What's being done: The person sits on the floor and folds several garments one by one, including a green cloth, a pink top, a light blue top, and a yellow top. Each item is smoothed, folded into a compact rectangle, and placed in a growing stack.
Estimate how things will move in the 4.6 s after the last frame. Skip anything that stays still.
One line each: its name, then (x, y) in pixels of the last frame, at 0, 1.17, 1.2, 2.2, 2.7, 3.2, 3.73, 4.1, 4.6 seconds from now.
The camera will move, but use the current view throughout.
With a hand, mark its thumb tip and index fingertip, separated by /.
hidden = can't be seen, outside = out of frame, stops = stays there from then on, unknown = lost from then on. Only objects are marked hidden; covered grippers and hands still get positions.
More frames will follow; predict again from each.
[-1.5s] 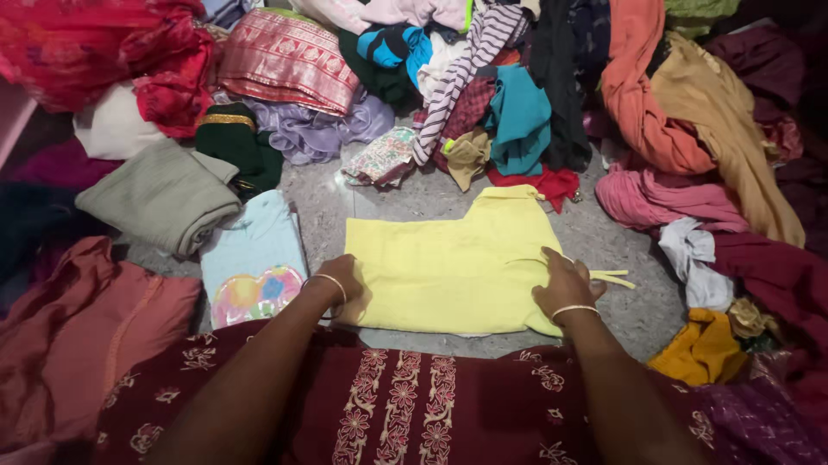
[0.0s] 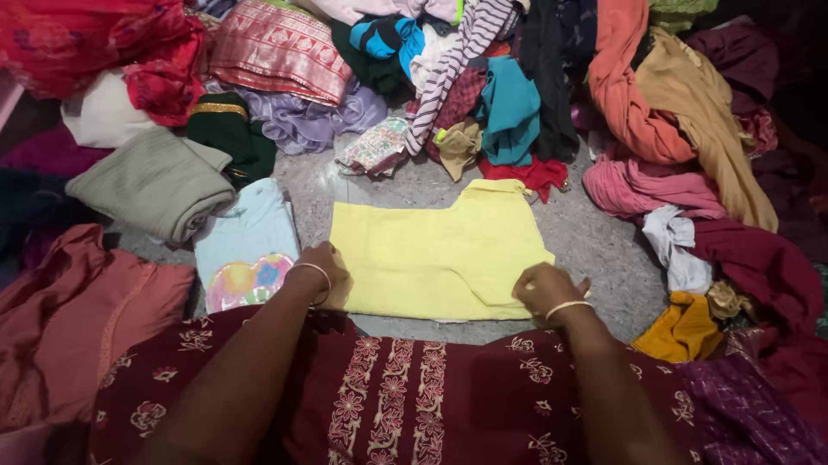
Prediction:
left hand: (345, 273)/(330, 250) (344, 266)/(338, 252) (345, 269)/(336, 254) (371, 276)/(366, 239) (387, 309)/(373, 259) (373, 262)/(346, 217) (351, 255)/(354, 198) (347, 250)/(352, 191) (344, 249)/(348, 190)
right hand: (514, 296)/(517, 298) (527, 299)/(541, 285) (527, 300)/(542, 285) (506, 289)/(512, 255) (473, 296)/(507, 268) (497, 263)/(519, 245) (514, 238)/(519, 200) (503, 238)/(493, 209) (494, 229)/(501, 196)

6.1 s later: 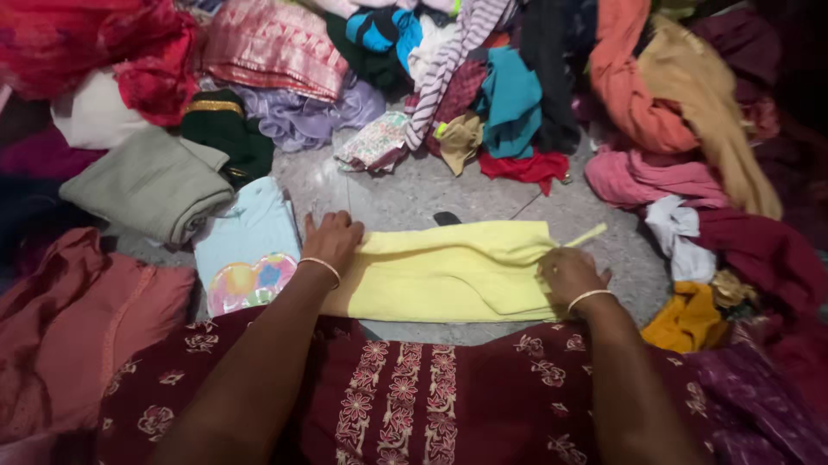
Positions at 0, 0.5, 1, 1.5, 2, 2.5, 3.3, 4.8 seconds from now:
yellow top: (446, 271) (435, 268) (439, 271) (440, 280) (437, 280) (446, 258) (449, 244) (452, 264)
left hand: (349, 240)/(355, 236) (334, 254)/(337, 239) (344, 267)/(321, 243) (335, 308)/(321, 277) (357, 307)/(332, 257) (361, 278)/(352, 232) (356, 254)/(351, 245) (342, 277)/(342, 270)
right hand: (540, 267)/(540, 271) (522, 273)/(526, 261) (485, 300)/(487, 281) (510, 309)/(495, 295) (503, 331)/(493, 298) (508, 296)/(499, 273) (542, 269)/(536, 254) (569, 278)/(564, 259)

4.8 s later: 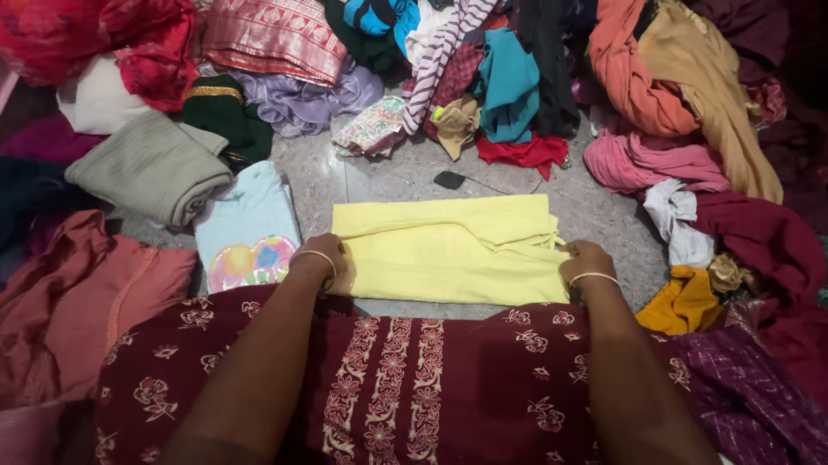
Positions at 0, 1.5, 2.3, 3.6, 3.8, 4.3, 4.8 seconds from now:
left hand: (339, 261)/(340, 254) (375, 261)/(371, 247) (345, 226)/(348, 218) (356, 282)/(354, 262) (351, 276)/(350, 264) (350, 260)/(349, 253) (337, 237)/(328, 214)
right hand: (567, 266)/(564, 247) (511, 257)/(505, 245) (508, 237)/(499, 228) (462, 272)/(453, 258) (468, 275)/(460, 261) (473, 261)/(467, 259) (464, 257)/(463, 241)

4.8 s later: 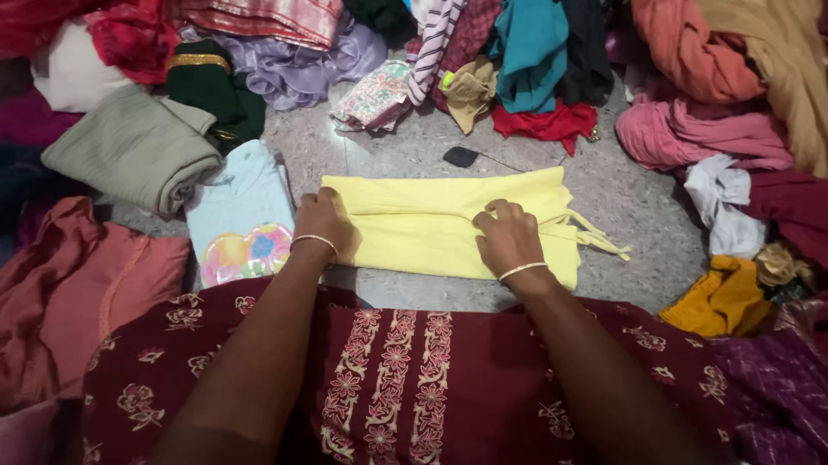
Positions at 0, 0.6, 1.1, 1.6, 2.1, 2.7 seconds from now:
left hand: (343, 217)/(334, 193) (354, 212)/(328, 191) (347, 203)/(348, 198) (350, 196)/(355, 191) (354, 206)/(352, 201) (400, 234)/(385, 191)
right hand: (478, 239)/(477, 222) (460, 249)/(484, 208) (483, 241)/(489, 207) (485, 243)/(491, 208) (487, 243)/(493, 210) (457, 254)/(480, 205)

